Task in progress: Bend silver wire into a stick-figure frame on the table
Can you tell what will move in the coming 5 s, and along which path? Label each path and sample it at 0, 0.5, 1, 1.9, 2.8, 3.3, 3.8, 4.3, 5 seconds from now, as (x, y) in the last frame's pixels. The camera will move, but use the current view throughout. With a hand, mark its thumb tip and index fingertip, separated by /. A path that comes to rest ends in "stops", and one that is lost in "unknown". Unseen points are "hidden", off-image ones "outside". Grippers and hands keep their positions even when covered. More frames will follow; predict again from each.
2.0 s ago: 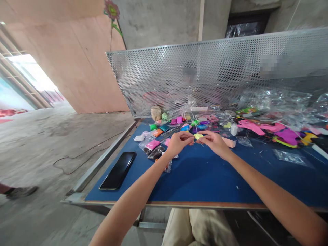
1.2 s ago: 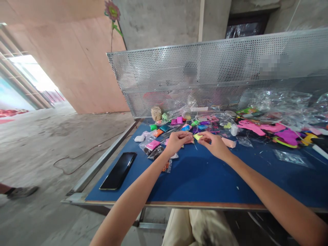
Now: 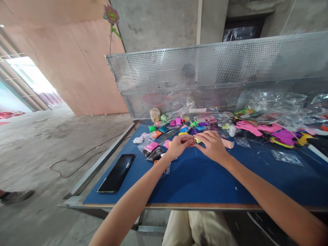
silver wire stick-figure frame: (195, 140) (196, 141) (197, 140) (200, 142) (201, 141) (197, 141) (201, 142) (206, 150) (208, 152)
left hand: (194, 141)/(195, 139) (195, 142)/(196, 140) (196, 144)/(197, 141) (196, 143)/(195, 144) (187, 136)/(187, 134) (187, 135)/(188, 134) (188, 135)/(189, 135) (193, 141)/(195, 139) (196, 142)/(196, 141)
right hand: (196, 145)/(193, 137) (196, 144)/(196, 141) (198, 140)/(197, 141) (209, 127)/(205, 128) (205, 136)/(200, 135) (209, 137)/(204, 144) (228, 126)/(214, 140) (202, 143)/(199, 139) (203, 145)/(200, 142)

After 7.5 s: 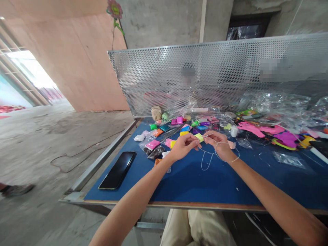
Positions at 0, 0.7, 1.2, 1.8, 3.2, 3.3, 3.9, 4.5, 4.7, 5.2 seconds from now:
silver wire stick-figure frame: (213, 152) (208, 150) (206, 151) (211, 169) (202, 161) (203, 163) (204, 169) stops
left hand: (200, 142)/(199, 143) (196, 140)/(196, 142) (194, 139)/(196, 140) (199, 150)/(199, 153) (196, 149)/(197, 150) (197, 149)/(198, 151) (199, 154)/(199, 156) stops
right hand: (205, 139)/(203, 137) (209, 136)/(203, 134) (207, 139)/(204, 138) (203, 149)/(200, 148) (204, 142)/(200, 139) (203, 142)/(200, 139) (199, 144)/(197, 140) (200, 146)/(199, 144) (200, 146)/(198, 141) (201, 143)/(200, 145)

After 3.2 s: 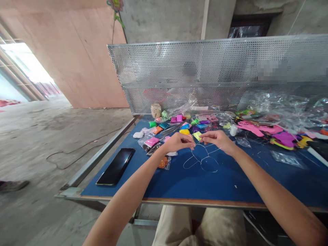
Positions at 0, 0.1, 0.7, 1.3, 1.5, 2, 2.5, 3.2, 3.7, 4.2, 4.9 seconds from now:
silver wire stick-figure frame: (201, 159) (202, 161) (203, 166) (204, 166) (204, 167) (203, 165) (203, 164) (203, 159) (201, 156) (201, 153) (203, 141)
left hand: (196, 146)/(197, 148) (197, 147)/(197, 149) (199, 152)/(198, 153) (198, 152)/(198, 153) (197, 152)/(198, 153) (197, 151)/(197, 153) (198, 150)/(197, 152) (196, 146)/(196, 148) (194, 145)/(195, 145) (195, 143)/(196, 144) (195, 135)/(196, 137)
right hand: (203, 140)/(200, 138) (203, 140)/(200, 137) (198, 142)/(196, 138) (200, 144)/(198, 142) (199, 144)/(198, 139) (201, 141)/(200, 142) (204, 143)/(202, 140) (200, 138)/(198, 140) (201, 139)/(198, 139) (201, 140)/(198, 141) (203, 140)/(201, 145)

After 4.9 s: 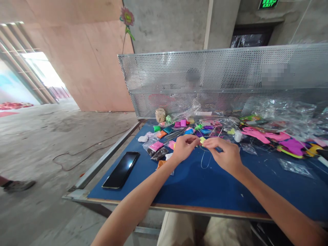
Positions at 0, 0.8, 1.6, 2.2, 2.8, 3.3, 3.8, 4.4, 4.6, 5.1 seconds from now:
silver wire stick-figure frame: (208, 146) (208, 144) (211, 162) (206, 149) (206, 161) (209, 162) (207, 159) (209, 146) (210, 145) (203, 139)
left hand: (200, 140)/(201, 142) (199, 137)/(200, 141) (201, 144)/(202, 147) (200, 140)/(201, 142) (207, 151)/(208, 154) (208, 153)/(211, 151) (207, 150)/(206, 149) (202, 140)/(196, 135) (206, 144)/(203, 144) (201, 139)/(199, 138)
right hand: (208, 146)/(206, 150) (211, 144)/(205, 145) (212, 148)/(208, 148) (207, 145)/(205, 147) (212, 143)/(208, 139) (214, 140)/(211, 140) (213, 140)/(211, 140) (217, 138)/(214, 134) (218, 137)/(214, 135) (208, 145)/(203, 141)

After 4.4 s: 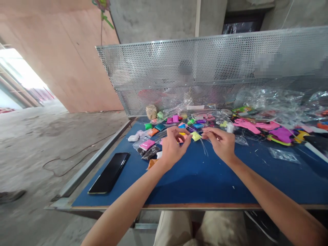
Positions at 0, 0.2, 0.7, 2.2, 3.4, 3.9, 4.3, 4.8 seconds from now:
silver wire stick-figure frame: (199, 141) (200, 140) (193, 135) (193, 136) (192, 140) (195, 141) stops
left hand: (191, 136)/(185, 131) (196, 140)/(194, 140) (191, 135)/(190, 134) (191, 135)/(191, 135) (194, 137)/(187, 146) (192, 141)/(196, 138) stops
right hand: (207, 133)/(204, 129) (207, 132)/(204, 130) (198, 141)/(192, 137) (201, 132)/(197, 131) (198, 137)/(194, 138) (202, 132)/(200, 134) (205, 130)/(203, 131) (205, 131)/(202, 133)

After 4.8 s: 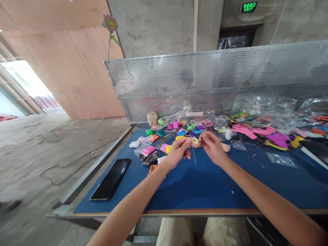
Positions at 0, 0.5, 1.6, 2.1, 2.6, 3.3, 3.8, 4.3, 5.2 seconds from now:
silver wire stick-figure frame: (195, 147) (198, 152) (195, 155) (193, 146) (200, 147) (201, 151) (201, 155) (198, 157) (195, 161)
left hand: (192, 140)/(196, 143) (187, 138)/(182, 133) (191, 141)/(192, 144) (186, 137)/(187, 134) (192, 142)/(192, 141) (187, 142)/(190, 145) (194, 150)/(193, 142) (192, 149)/(191, 149) (190, 142)/(194, 154)
right hand: (204, 136)/(201, 138) (207, 134)/(204, 135) (204, 136)/(201, 130) (206, 138)/(194, 134) (198, 140)/(194, 138) (202, 139)/(199, 140) (199, 143)/(197, 146) (195, 145)/(195, 149) (196, 151)/(195, 153)

